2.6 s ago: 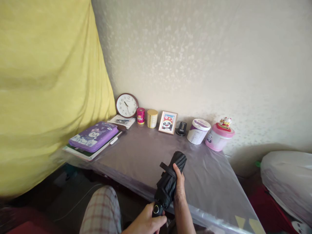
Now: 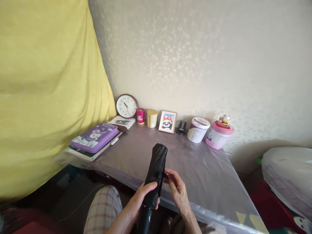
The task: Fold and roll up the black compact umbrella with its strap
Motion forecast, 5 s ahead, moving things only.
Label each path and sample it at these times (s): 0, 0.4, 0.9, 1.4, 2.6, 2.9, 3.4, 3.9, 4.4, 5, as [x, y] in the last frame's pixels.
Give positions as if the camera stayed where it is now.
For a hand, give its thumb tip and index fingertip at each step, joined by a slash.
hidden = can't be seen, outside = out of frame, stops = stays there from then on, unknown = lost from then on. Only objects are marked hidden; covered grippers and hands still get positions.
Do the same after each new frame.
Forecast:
black compact umbrella: [154, 183] [153, 185] [154, 188] [154, 185] [153, 189] [152, 187] [153, 188] [153, 190] [153, 192] [157, 196]
left hand: [155, 182]/[156, 187] [155, 184]/[156, 189] [156, 190]/[161, 194] [156, 189]/[159, 194] [160, 196]/[160, 185] [158, 194]/[159, 182] [159, 195]/[160, 183] [158, 198]/[160, 183] [158, 199]/[158, 187] [163, 203]/[163, 194]
right hand: [169, 178]/[166, 171] [166, 183]/[165, 174] [172, 187]/[172, 185] [175, 194]/[172, 194] [164, 186]/[161, 188] [165, 186]/[162, 188] [163, 186]/[161, 188] [161, 185]/[162, 181] [161, 186]/[158, 184] [167, 168]/[169, 165]

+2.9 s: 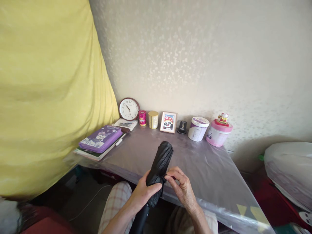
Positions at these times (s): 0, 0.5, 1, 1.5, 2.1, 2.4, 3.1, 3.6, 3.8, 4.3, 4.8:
black compact umbrella: [156, 179] [156, 180] [156, 182] [156, 184] [160, 188] [161, 186] [165, 184] [165, 179] [163, 175] [160, 178] [160, 178]
left hand: [161, 184]/[161, 175] [162, 186]/[162, 175] [161, 188]/[162, 176] [161, 190]/[161, 181] [166, 192]/[166, 186] [159, 182]/[166, 195] [161, 209]/[153, 176] [160, 189]/[157, 177] [157, 186]/[154, 174] stops
right hand: [167, 177]/[165, 179] [166, 178]/[163, 180] [163, 178]/[164, 174] [163, 178]/[160, 177] [169, 163]/[170, 162] [174, 164]/[161, 166] [175, 165]/[172, 165] [175, 166]/[172, 164] [176, 167]/[177, 165] [163, 167]/[158, 162] [161, 167]/[157, 166]

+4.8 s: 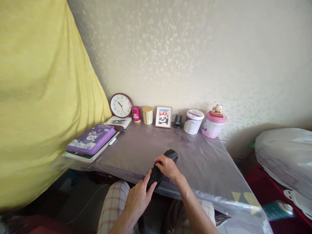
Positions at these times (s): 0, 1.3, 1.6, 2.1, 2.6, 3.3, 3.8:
black compact umbrella: [157, 174] [158, 172] [158, 170] [158, 168] [153, 163] [152, 165] [159, 157]
left hand: [153, 182]/[151, 172] [152, 180]/[149, 171] [152, 178]/[149, 172] [150, 183]/[142, 166] [137, 177]/[136, 165] [133, 182]/[137, 162] [142, 175]/[140, 161]
right hand: [158, 163]/[154, 163] [179, 171]/[173, 170] [194, 165]/[190, 163] [195, 165]/[191, 164] [195, 166]/[191, 164] stops

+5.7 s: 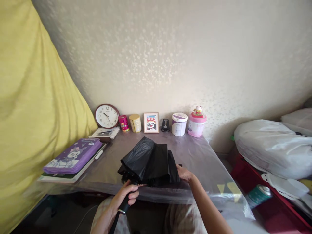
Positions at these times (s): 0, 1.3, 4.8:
left hand: [139, 186]/[140, 184] [136, 187]/[131, 191] unknown
right hand: [168, 175]/[165, 171] [186, 177]/[183, 172] [190, 175]/[185, 176]

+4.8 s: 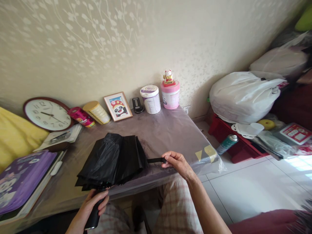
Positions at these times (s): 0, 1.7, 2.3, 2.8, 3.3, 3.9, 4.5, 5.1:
black compact umbrella: [110, 164] [110, 163] [109, 161] [109, 161] [115, 160] [123, 162] [123, 166] [126, 168]
right hand: [167, 156]/[162, 157] [164, 159]/[164, 157] [160, 161]/[159, 155] [165, 156]/[164, 154] [162, 155]/[160, 153] [141, 157]/[138, 156] [133, 152]/[123, 148] [125, 145]/[120, 146]

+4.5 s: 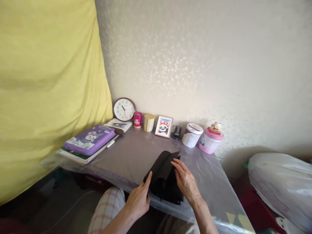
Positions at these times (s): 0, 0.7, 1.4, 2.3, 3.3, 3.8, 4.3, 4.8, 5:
black compact umbrella: [162, 176] [164, 179] stops
left hand: [146, 196]/[150, 172] [148, 198]/[148, 175] [144, 206]/[150, 183] [146, 205]/[155, 183] [146, 204]/[154, 182] stops
right hand: [178, 170]/[171, 162] [175, 161]/[170, 160] [158, 157]/[155, 158] [158, 169]/[155, 169] [175, 157]/[173, 154] [195, 188]/[189, 182] [185, 193]/[175, 185] [169, 175]/[162, 169] [164, 169]/[158, 165]

